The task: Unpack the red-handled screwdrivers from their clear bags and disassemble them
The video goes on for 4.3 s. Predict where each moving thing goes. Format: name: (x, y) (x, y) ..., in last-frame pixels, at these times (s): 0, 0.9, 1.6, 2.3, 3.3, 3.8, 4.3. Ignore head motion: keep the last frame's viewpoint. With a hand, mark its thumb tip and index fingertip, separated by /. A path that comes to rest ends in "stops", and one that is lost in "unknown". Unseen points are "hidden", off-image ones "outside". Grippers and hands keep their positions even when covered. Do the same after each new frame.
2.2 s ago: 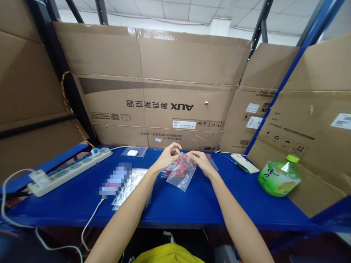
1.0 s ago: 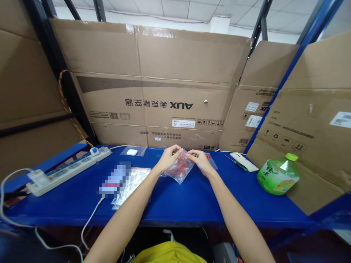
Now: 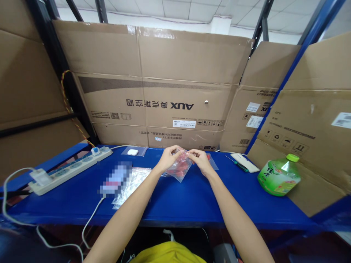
clear plastic zip bag: (179, 165) (178, 162) (180, 167) (134, 183) stops
clear plastic zip bag: (212, 161) (212, 161) (212, 161) (212, 161) (204, 160) (200, 149) (173, 150)
small bunch of red-handled screwdrivers: (208, 156) (208, 156) (208, 156) (208, 156) (206, 156) (203, 145) (175, 149)
left hand: (184, 151)/(184, 153) (183, 149)/(182, 152) (184, 148)/(182, 153) (133, 163)/(130, 161) (160, 143)/(163, 148) (166, 145)/(168, 150) (176, 145)/(172, 154)
right hand: (186, 154)/(187, 156) (189, 152)/(191, 156) (188, 153)/(194, 161) (189, 153)/(185, 158) (205, 158)/(210, 157) (202, 146)/(204, 142) (182, 155)/(176, 150)

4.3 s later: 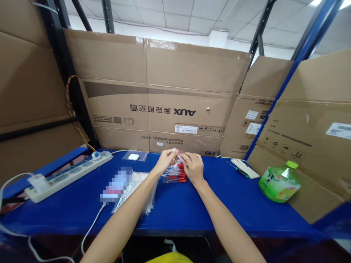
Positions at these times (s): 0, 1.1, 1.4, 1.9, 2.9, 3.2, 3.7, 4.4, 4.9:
clear plastic zip bag: (179, 156) (180, 151) (184, 156) (180, 153) (180, 156) (179, 158) (181, 158) (177, 155) (161, 145)
small bunch of red-handled screwdrivers: (180, 155) (182, 154) (185, 158) (182, 154) (180, 156) (181, 158) (185, 157) (186, 155) (181, 166)
left hand: (180, 151)/(176, 159) (182, 158)/(182, 160) (181, 158)/(180, 162) (181, 159)/(178, 151) (178, 160)/(177, 156) (178, 159)/(178, 158) (178, 156)/(179, 158) (172, 152)/(173, 154) (161, 148)/(157, 147)
right hand: (185, 160)/(180, 155) (189, 156)/(187, 157) (192, 155)/(192, 153) (188, 157)/(182, 150) (184, 160)/(182, 153) (183, 160)/(181, 155) (182, 160)/(182, 155) (185, 158)/(186, 154) (182, 169)/(178, 165)

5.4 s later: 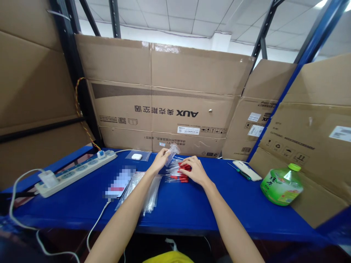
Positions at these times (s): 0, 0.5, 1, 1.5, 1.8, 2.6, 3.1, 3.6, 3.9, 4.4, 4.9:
clear plastic zip bag: (170, 151) (179, 158) (182, 158) (184, 168) (186, 163) (181, 177) (179, 174) stops
right hand: (180, 171)/(181, 168) (186, 159)/(189, 151) (194, 155)/(196, 153) (191, 156)/(191, 158) (196, 152)/(194, 155) (185, 161)/(185, 163) stops

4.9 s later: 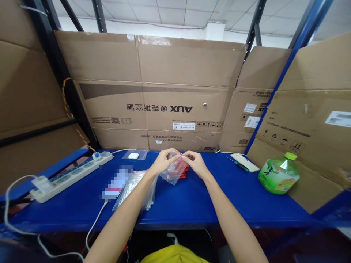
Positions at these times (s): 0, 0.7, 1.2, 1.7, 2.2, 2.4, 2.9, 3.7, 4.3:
clear plastic zip bag: (173, 169) (174, 167) (174, 165) (172, 174) (145, 192) (145, 192) (145, 192) (145, 192) (146, 181)
left hand: (181, 155)/(180, 157) (181, 156)/(182, 157) (175, 149)/(176, 155) (172, 154)/(168, 159) (138, 167)/(135, 159) (152, 156)/(151, 156) (156, 159)/(156, 161) (160, 181)/(154, 168) (155, 185)/(154, 173)
right hand: (182, 158)/(183, 159) (183, 157)/(185, 159) (185, 154)/(188, 158) (184, 156)/(185, 161) (187, 152)/(184, 156) (187, 152)/(184, 156) (187, 153)/(185, 157) (190, 151)/(188, 154) (170, 172)/(169, 166)

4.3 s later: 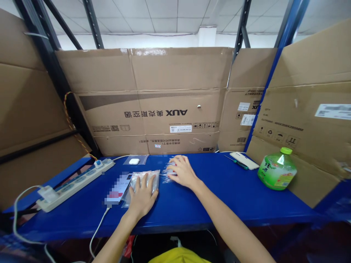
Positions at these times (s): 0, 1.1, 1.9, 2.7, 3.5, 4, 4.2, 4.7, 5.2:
red-handled screwdriver: hidden hidden (171, 178) (158, 186) (170, 184) (178, 181) (179, 181) (181, 183) (183, 184)
left hand: (155, 189)/(154, 177) (150, 173)/(153, 166) (170, 175)/(173, 176) (154, 189)/(166, 189) (167, 185)/(173, 189) (177, 181)/(172, 166) (177, 178)/(173, 166) (182, 182)/(175, 164) (187, 175)/(181, 162)
right hand: (169, 175)/(168, 169) (172, 174)/(172, 176) (177, 171)/(179, 170) (180, 165)/(178, 157) (180, 165)/(177, 157) (180, 163)/(179, 154) (183, 160)/(179, 155) (184, 158)/(181, 156) (185, 157)/(182, 154)

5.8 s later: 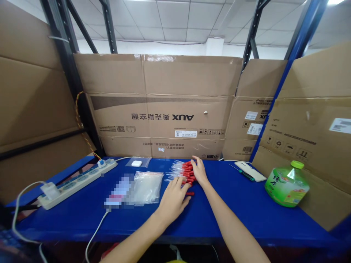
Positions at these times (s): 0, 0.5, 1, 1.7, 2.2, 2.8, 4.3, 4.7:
left hand: (189, 194)/(191, 186) (179, 186)/(183, 185) (157, 170)/(157, 173) (190, 165)/(188, 149) (184, 162)/(186, 151) (171, 157)/(173, 158) (188, 167)/(188, 171) (190, 164)/(192, 171)
right hand: (192, 160)/(192, 156) (192, 161)/(193, 156) (190, 162)/(189, 156) (184, 165)/(184, 153) (183, 165)/(183, 154) (180, 168)/(179, 165) (188, 160)/(192, 160) (192, 156)/(196, 157)

